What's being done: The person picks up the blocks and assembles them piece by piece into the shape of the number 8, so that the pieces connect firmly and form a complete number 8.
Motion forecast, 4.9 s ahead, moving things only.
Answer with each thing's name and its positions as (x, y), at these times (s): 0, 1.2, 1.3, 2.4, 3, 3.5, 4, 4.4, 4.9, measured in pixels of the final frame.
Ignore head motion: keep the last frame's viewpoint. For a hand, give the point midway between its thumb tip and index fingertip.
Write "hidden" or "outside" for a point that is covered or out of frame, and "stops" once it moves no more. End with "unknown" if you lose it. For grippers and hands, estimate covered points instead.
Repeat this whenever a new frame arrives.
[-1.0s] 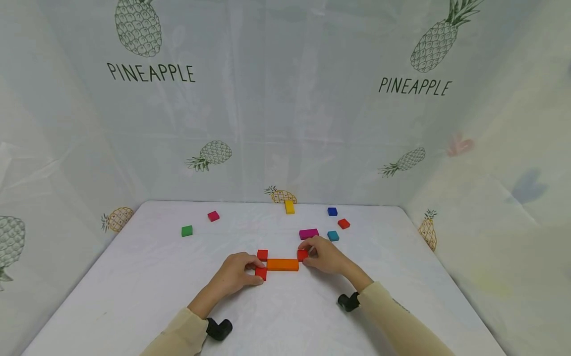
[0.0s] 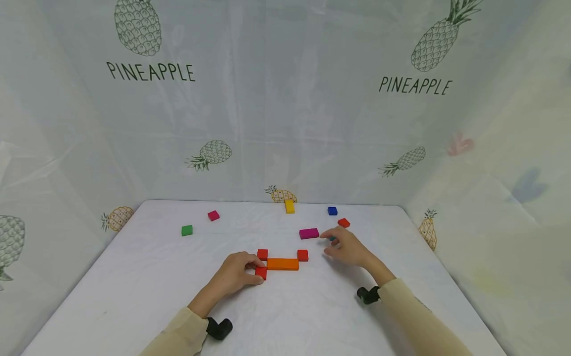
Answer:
teal square block: (333, 239) (332, 235) (332, 235) (333, 240) (333, 243) (331, 251) (326, 257) (322, 261) (316, 267)
right hand: (325, 247) (334, 239) (334, 239) (335, 242) (335, 246) (332, 254) (328, 261) (323, 266) (316, 272)

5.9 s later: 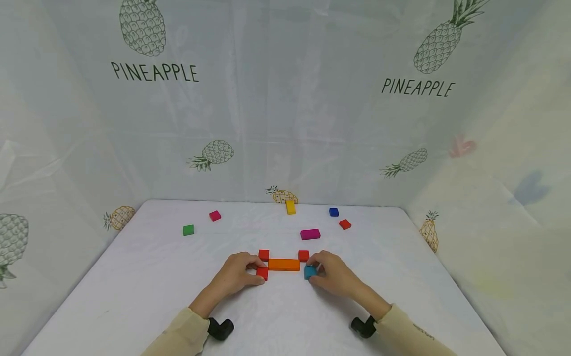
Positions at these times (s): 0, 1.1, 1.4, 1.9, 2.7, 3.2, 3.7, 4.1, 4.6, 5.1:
right hand: (309, 278) (305, 280) (304, 280) (304, 280) (304, 281) (304, 281) (308, 277) (326, 257) (344, 231) (347, 226)

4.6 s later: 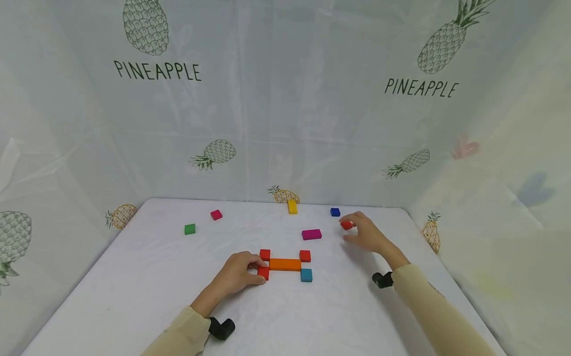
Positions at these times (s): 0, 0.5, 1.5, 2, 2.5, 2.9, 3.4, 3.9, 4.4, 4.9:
red square block: (346, 224) (346, 224) (346, 226) (347, 227) (348, 229) (349, 232) (347, 236) (345, 241) (343, 250) (340, 259)
right hand: (345, 232) (348, 226) (349, 228) (350, 230) (351, 232) (352, 235) (351, 240) (349, 246) (345, 255) (342, 264)

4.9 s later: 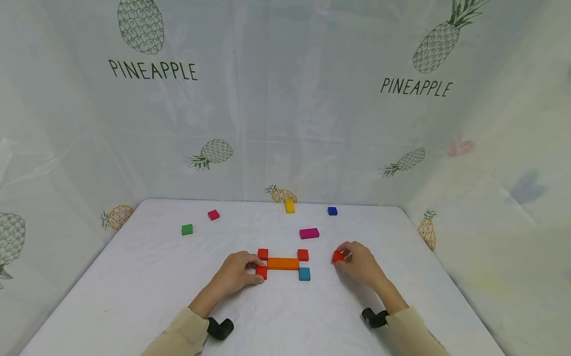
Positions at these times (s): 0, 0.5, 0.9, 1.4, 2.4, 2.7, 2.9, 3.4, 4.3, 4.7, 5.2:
red square block: (337, 257) (335, 265) (331, 271) (327, 275) (316, 281) (310, 283) (307, 285) (303, 288) stops
right hand: (340, 262) (338, 271) (333, 277) (329, 281) (315, 288) (310, 290) (307, 293) (303, 297) stops

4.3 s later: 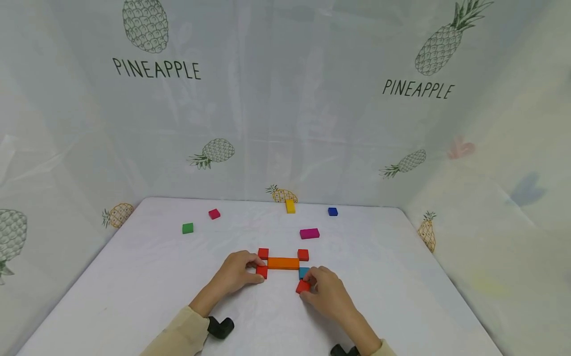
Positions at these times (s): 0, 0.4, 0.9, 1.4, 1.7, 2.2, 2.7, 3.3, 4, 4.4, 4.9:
left hand: (265, 278) (265, 278) (265, 278) (265, 278) (265, 278) (265, 278) (265, 278) (264, 278) (223, 245) (192, 231) (185, 229)

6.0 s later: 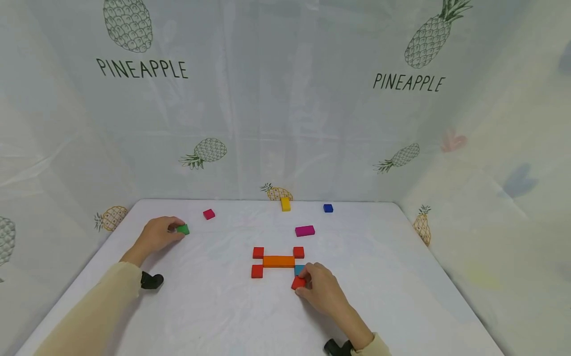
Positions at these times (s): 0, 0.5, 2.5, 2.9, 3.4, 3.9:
green square block: (184, 229) (191, 234) (234, 268) (243, 274) (253, 281) (259, 286)
left hand: (181, 233) (188, 237) (233, 275) (244, 280) (254, 287) (260, 294)

